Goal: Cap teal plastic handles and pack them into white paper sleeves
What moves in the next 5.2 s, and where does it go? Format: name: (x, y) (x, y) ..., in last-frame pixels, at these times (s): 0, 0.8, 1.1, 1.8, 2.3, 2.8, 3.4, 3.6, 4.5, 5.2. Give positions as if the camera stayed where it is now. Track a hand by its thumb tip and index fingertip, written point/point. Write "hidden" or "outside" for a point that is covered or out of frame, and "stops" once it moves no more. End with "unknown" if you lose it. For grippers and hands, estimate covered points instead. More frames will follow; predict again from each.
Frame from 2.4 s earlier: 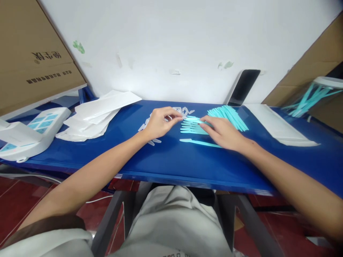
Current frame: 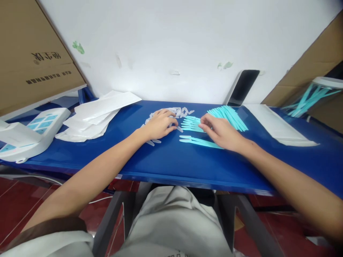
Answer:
teal plastic handle: (201, 129) (205, 120) (205, 122) (208, 119) (203, 121) (204, 128) (202, 135) (202, 137) stops
teal plastic handle: hidden hidden hidden hidden hidden hidden hidden (198, 130) (201, 133) (201, 124)
translucent plastic cap: (180, 129) (181, 121) (189, 121) (183, 113) (186, 117) (190, 124) (186, 132) (186, 132) (185, 135) (185, 135)
translucent plastic cap: hidden hidden hidden hidden hidden hidden hidden hidden (175, 124) (179, 117)
left hand: (177, 128)/(177, 127) (182, 124)/(183, 124) (189, 124)/(189, 123) (187, 115)/(186, 118) (182, 118)/(186, 118) (189, 126)/(193, 122) (171, 119)/(172, 117) (171, 121)/(169, 122) (171, 125)/(175, 126) (178, 120)/(179, 120)
right hand: (200, 125)/(203, 128) (198, 126)/(197, 120) (199, 126)/(196, 125) (202, 121)/(197, 120) (198, 125)/(194, 121) (196, 128)/(195, 132) (197, 131)/(197, 135) (198, 133)/(199, 137) (201, 133)/(200, 134) (203, 125)/(200, 125)

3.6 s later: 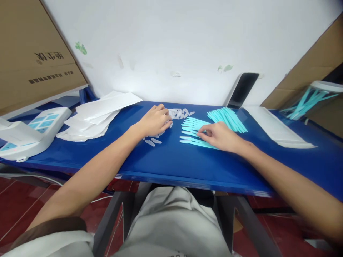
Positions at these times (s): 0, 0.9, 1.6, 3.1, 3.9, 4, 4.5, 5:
teal plastic handle: (198, 131) (201, 134) (201, 125) (202, 137) stops
teal plastic handle: hidden hidden hidden (198, 128) (202, 132) (202, 130) (203, 124) (203, 122)
translucent plastic cap: hidden (175, 125) (180, 118) (186, 133) stops
translucent plastic cap: hidden hidden hidden hidden (178, 123) (178, 122) (180, 116) (182, 118)
left hand: (172, 122)/(169, 123) (171, 126)/(175, 127) (178, 120)/(179, 121) (172, 123)/(166, 127) (176, 123)/(177, 122) (175, 119)/(180, 114) (181, 117)/(177, 116) (181, 117)/(178, 117)
right hand: (198, 134)/(199, 138) (201, 134)/(200, 135) (203, 126)/(200, 126) (201, 130)/(196, 131) (201, 131)/(202, 133) (201, 129)/(202, 132) (202, 125)/(201, 126) (204, 123)/(200, 123)

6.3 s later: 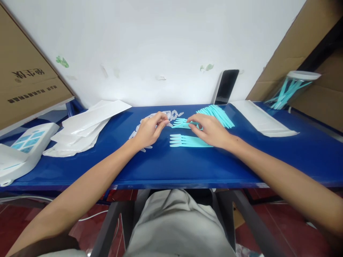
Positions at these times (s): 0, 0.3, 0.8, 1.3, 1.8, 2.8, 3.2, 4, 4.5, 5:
teal plastic handle: (190, 124) (190, 124) (190, 124) (191, 123) (190, 123) (192, 122) (191, 122) (189, 123) (189, 135) (191, 136)
translucent plastic cap: (169, 124) (170, 125) (171, 126) (172, 126) (172, 129) (174, 127) (173, 125) (174, 120) (175, 134) (176, 134)
left hand: (168, 122)/(167, 122) (169, 122)/(169, 125) (172, 126)/(172, 128) (172, 126)/(172, 129) (171, 130)/(168, 134) (174, 129)/(173, 132) (173, 126)/(173, 128) (170, 124)/(173, 123) (161, 126)/(162, 123) (160, 127)/(163, 127)
right hand: (191, 125)/(187, 125) (190, 125)/(187, 125) (189, 125)/(188, 125) (191, 122)/(189, 122) (191, 123)/(191, 127) (192, 122)/(191, 125) (192, 121)/(189, 123) (190, 125)/(185, 124) (188, 133)/(183, 134) (191, 130)/(189, 131)

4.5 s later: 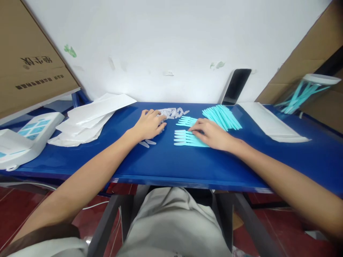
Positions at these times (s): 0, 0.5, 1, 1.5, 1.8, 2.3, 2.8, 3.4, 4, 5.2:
teal plastic handle: (191, 126) (194, 127) (197, 127) (199, 120) (198, 119) (199, 118) (199, 118) (198, 118) (198, 118) (195, 131)
translucent plastic cap: hidden hidden (168, 125) (172, 126) (174, 119) (175, 114) (174, 111) (177, 115) (178, 116) (180, 129)
left hand: (165, 123)/(166, 119) (165, 124)/(167, 124) (168, 125)/(169, 124) (169, 127)/(175, 125) (170, 123)/(176, 122) (177, 114)/(174, 112) (176, 111)/(174, 112) (178, 114)/(176, 114) (178, 116)/(176, 117) (169, 121)/(173, 117)
right hand: (193, 131)/(187, 132) (196, 128)/(194, 130) (197, 128)/(202, 131) (198, 122)/(202, 127) (200, 120)/(199, 122) (200, 120)/(199, 123) (201, 118)/(200, 123) (201, 119)/(201, 123) (202, 119)/(202, 123) (195, 128)/(191, 131)

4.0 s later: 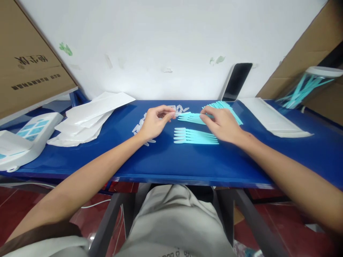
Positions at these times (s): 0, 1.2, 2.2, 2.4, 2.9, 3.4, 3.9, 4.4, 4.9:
teal plastic handle: (198, 115) (195, 128) (194, 125) (195, 123) (195, 129) stops
translucent plastic cap: (177, 114) (180, 127) stops
left hand: (178, 113)/(176, 114) (169, 119)/(172, 114) (174, 125)/(174, 129) (176, 124)/(174, 127) (169, 120)/(172, 114) (170, 118)/(170, 118) (172, 117)/(173, 118) (167, 112)/(173, 99) (171, 113)/(170, 111)
right hand: (202, 116)/(202, 120) (195, 125)/(191, 128) (194, 124)/(193, 127) (194, 123)/(192, 125) (195, 124)/(190, 127) (199, 120)/(196, 121) (193, 127)/(191, 129) (199, 122)/(197, 123) (199, 125)/(200, 127)

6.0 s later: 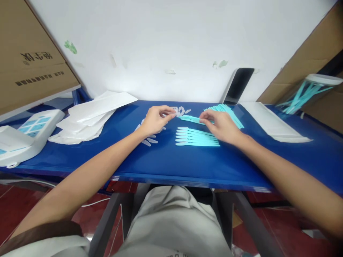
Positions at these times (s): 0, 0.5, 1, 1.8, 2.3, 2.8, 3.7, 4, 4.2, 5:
teal plastic handle: (199, 119) (198, 118) (199, 119) (198, 128) stops
teal plastic handle: hidden hidden hidden (197, 122) (199, 124) (199, 119) (197, 117) (198, 114) (198, 114) (200, 116)
translucent plastic cap: (175, 114) (179, 116) (185, 117) (183, 126) stops
translucent plastic cap: hidden hidden hidden hidden (171, 124) (170, 114) (174, 115) (175, 112) (177, 112) (183, 115)
left hand: (176, 115)/(176, 114) (179, 118)/(179, 118) (178, 115)/(180, 111) (168, 121)/(166, 122) (169, 123)/(169, 124) (169, 114)/(173, 113) (173, 115)/(174, 117) (172, 112)/(173, 113) (169, 108)/(176, 103) (182, 115)/(181, 118)

